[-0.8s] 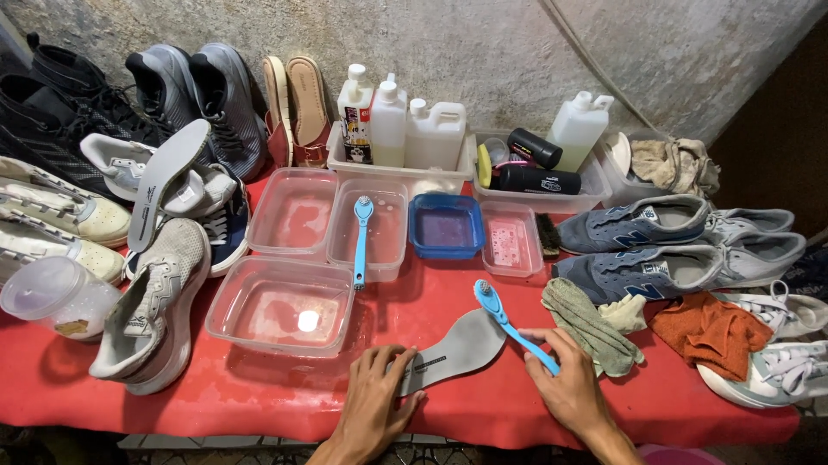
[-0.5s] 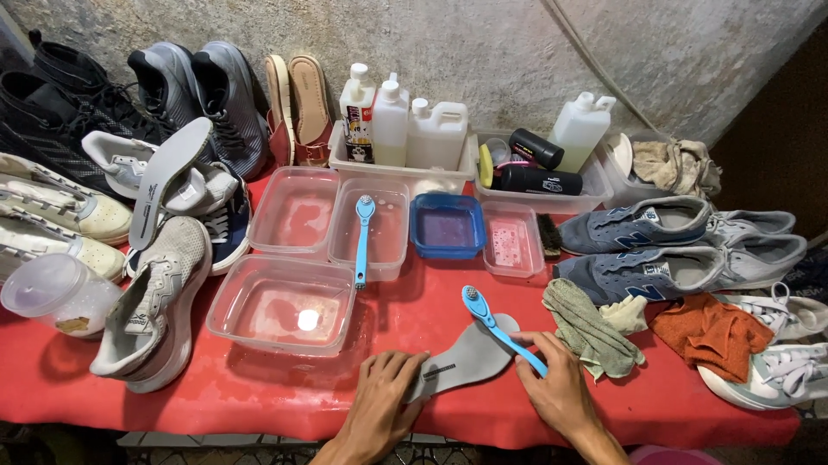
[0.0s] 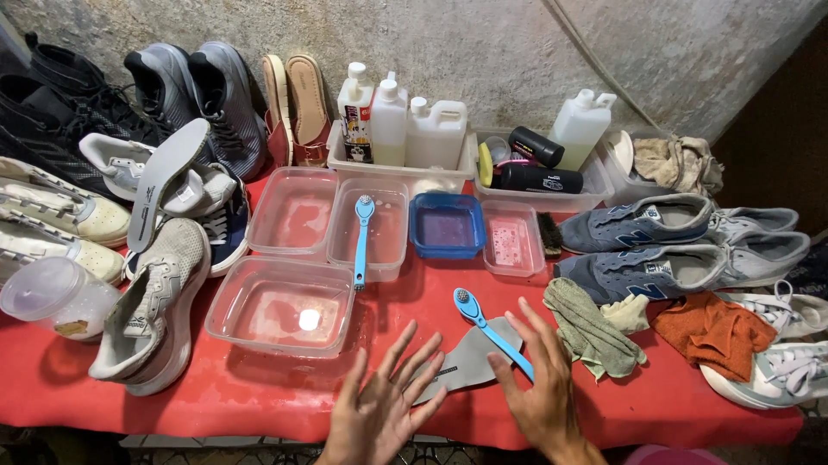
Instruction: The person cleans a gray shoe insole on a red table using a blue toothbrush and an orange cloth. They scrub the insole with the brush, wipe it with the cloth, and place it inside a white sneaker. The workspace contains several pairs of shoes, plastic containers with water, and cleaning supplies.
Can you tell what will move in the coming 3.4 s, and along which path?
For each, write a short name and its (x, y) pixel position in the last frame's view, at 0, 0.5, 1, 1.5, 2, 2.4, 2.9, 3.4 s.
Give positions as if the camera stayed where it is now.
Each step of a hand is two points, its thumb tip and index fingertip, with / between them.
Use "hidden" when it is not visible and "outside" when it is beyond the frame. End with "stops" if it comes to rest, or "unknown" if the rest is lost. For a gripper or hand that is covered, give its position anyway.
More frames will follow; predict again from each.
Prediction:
blue toothbrush with dark bristles: (494, 336) (511, 351) stops
left hand: (366, 350)/(420, 326) (387, 349)/(473, 335) (344, 344)/(441, 311) (407, 345)/(495, 349) (459, 387)/(437, 342) (476, 448)/(503, 394) (409, 358)/(481, 355) (365, 409)/(434, 301)
right hand: (492, 359)/(506, 317) (416, 456)/(397, 418) (475, 379)/(471, 311) (444, 409)/(421, 374) (527, 345)/(437, 317) (601, 375)/(477, 319) (459, 389)/(466, 353) (476, 357)/(477, 319)

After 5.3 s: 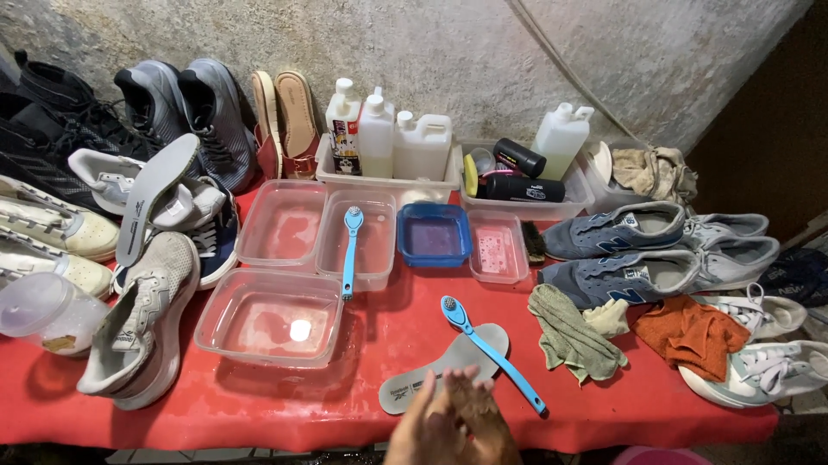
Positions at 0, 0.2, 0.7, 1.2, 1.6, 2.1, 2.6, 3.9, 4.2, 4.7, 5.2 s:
left hand: (427, 370)/(482, 366) (391, 362)/(445, 348) (393, 373)/(417, 337) (436, 418)/(451, 368) (438, 423)/(449, 381) (445, 427)/(450, 391) (443, 419)/(451, 397) (398, 359)/(401, 337) (363, 310)/(347, 275) (339, 287)/(333, 261) (327, 288)/(313, 267)
right hand: (442, 415)/(439, 384) (437, 458)/(422, 390) (442, 407)/(451, 371) (429, 418)/(441, 420) (428, 422)/(432, 425) (435, 429)/(441, 436) (434, 417)/(435, 424) (431, 392)/(436, 396) (476, 363)/(485, 339) (480, 371)/(493, 343) (475, 370)/(493, 341)

